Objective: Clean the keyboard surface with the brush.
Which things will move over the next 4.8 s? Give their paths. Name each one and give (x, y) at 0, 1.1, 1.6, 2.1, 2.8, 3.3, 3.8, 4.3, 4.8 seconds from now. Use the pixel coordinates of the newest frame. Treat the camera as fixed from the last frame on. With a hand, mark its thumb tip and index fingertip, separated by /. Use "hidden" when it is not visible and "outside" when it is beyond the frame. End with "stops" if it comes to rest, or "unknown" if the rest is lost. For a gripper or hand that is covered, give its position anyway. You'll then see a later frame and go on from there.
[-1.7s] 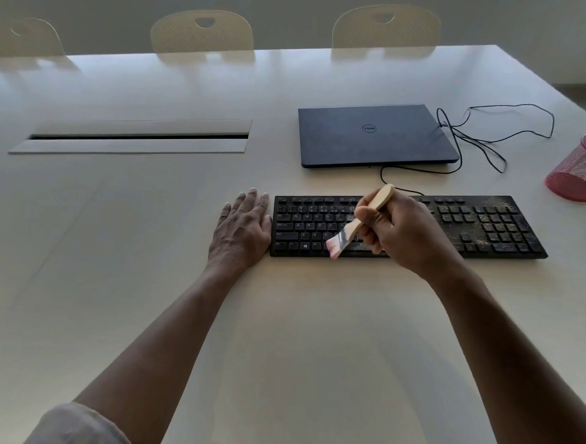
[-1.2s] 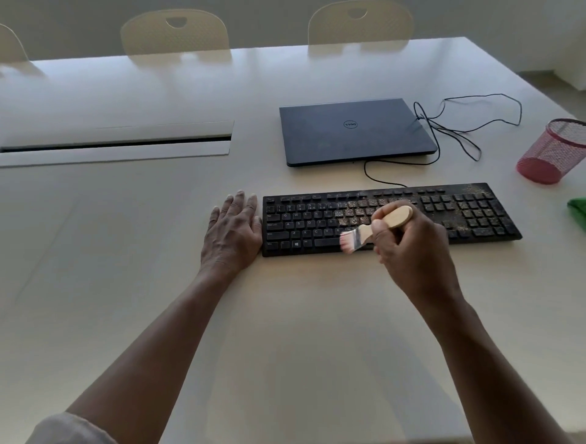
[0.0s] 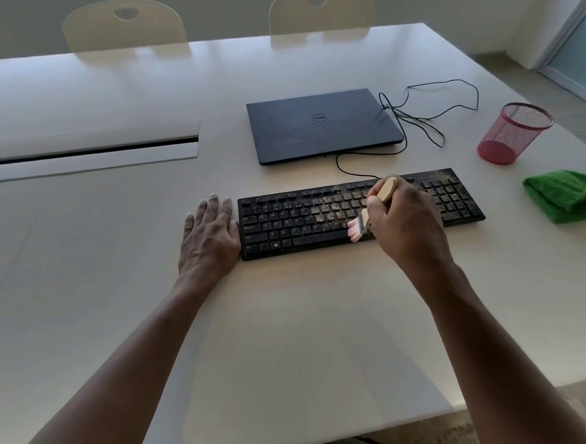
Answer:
small wooden-handled brush with pink bristles: (371, 210) (359, 195) (333, 189) (321, 185) (321, 188) (320, 182) (318, 188) (308, 198) (287, 224)
right hand: (374, 188)/(372, 193) (355, 178)/(358, 183) (330, 169)/(331, 170) (319, 165)/(322, 166) (318, 168)/(318, 172) (316, 163)/(317, 170) (314, 169)/(314, 176) (304, 183)/(306, 187) (288, 210)/(289, 215)

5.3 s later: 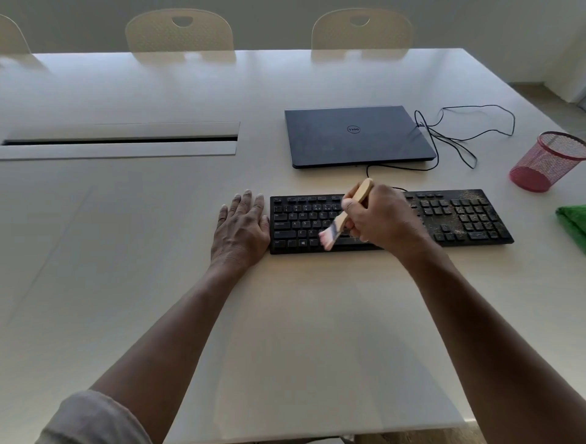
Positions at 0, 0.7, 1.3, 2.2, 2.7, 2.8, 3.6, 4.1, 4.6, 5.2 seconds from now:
small wooden-handled brush with pink bristles: (346, 213) (363, 196) (371, 198) (387, 213) (395, 203) (379, 209) (409, 217) (412, 217) (403, 212) (377, 189)
right hand: (345, 198)/(344, 203) (366, 179)/(366, 184) (367, 189)/(368, 194) (387, 196)/(387, 201) (387, 188)/(389, 194) (376, 195)/(377, 200) (405, 208)/(408, 208) (407, 205)/(407, 207) (398, 201)/(402, 204) (374, 181)/(377, 179)

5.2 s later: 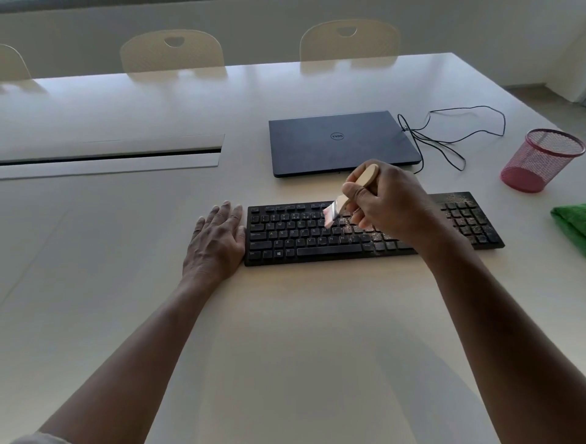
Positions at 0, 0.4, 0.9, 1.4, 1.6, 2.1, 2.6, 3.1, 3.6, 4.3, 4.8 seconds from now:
small wooden-handled brush with pink bristles: (349, 195) (331, 183) (327, 186) (321, 163) (316, 183) (314, 188) (313, 201) (317, 200) (306, 194) (341, 185) (334, 173)
right hand: (345, 186)/(348, 184) (330, 172)/(332, 175) (323, 167)/(327, 181) (316, 148)/(322, 162) (305, 170)/(316, 185) (308, 171)/(309, 184) (303, 182)/(306, 192) (306, 174)/(307, 185) (300, 175)/(299, 182) (322, 168)/(338, 175) (325, 161)/(332, 163)

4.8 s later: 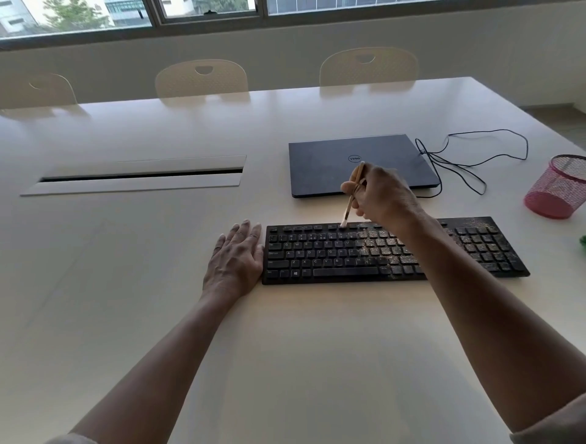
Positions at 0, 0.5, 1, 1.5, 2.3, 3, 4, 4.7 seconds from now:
small wooden-handled brush with pink bristles: (352, 196) (347, 191) (341, 189) (345, 195) (357, 196) (366, 186) (368, 215) (359, 212)
right hand: (342, 185)/(349, 186) (342, 177)/(343, 184) (337, 175)/(340, 183) (343, 185)/(343, 190) (358, 181)/(360, 191) (365, 171)/(366, 180) (365, 196)/(370, 216) (355, 195)/(361, 209)

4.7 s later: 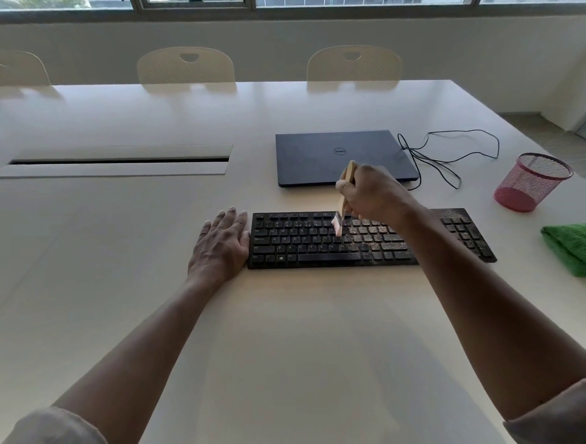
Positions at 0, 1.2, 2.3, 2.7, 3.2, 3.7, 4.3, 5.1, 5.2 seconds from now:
small wooden-handled brush with pink bristles: (343, 199) (337, 210) (384, 219) (372, 222) (356, 216) (350, 224) (341, 216) stops
right hand: (340, 183)/(345, 196) (335, 192)/(335, 201) (390, 197)/(385, 205) (370, 199)/(370, 207) (356, 201)/(355, 209) (346, 206)/(348, 217) (336, 204)/(337, 208) stops

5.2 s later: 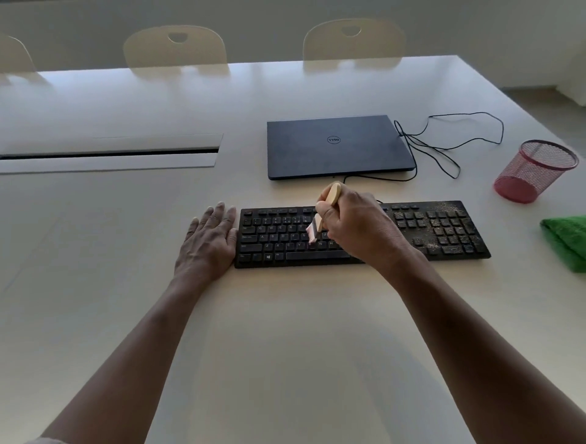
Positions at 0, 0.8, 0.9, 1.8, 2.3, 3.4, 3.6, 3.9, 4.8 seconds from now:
small wooden-handled brush with pink bristles: (323, 212) (324, 215) (333, 211) (340, 204) (344, 208) (354, 181) (360, 187) (355, 181) (346, 186)
left hand: (232, 227)/(229, 204) (232, 227)/(228, 204) (232, 226)/(228, 204) (289, 222)/(280, 194) stops
right hand: (321, 201)/(322, 207) (324, 197)/(324, 206) (327, 194)/(330, 203) (339, 187)/(338, 193) (344, 191)/(343, 197) (354, 165)/(352, 173) (363, 163)/(364, 175) (355, 164)/(354, 172) (341, 162)/(340, 176)

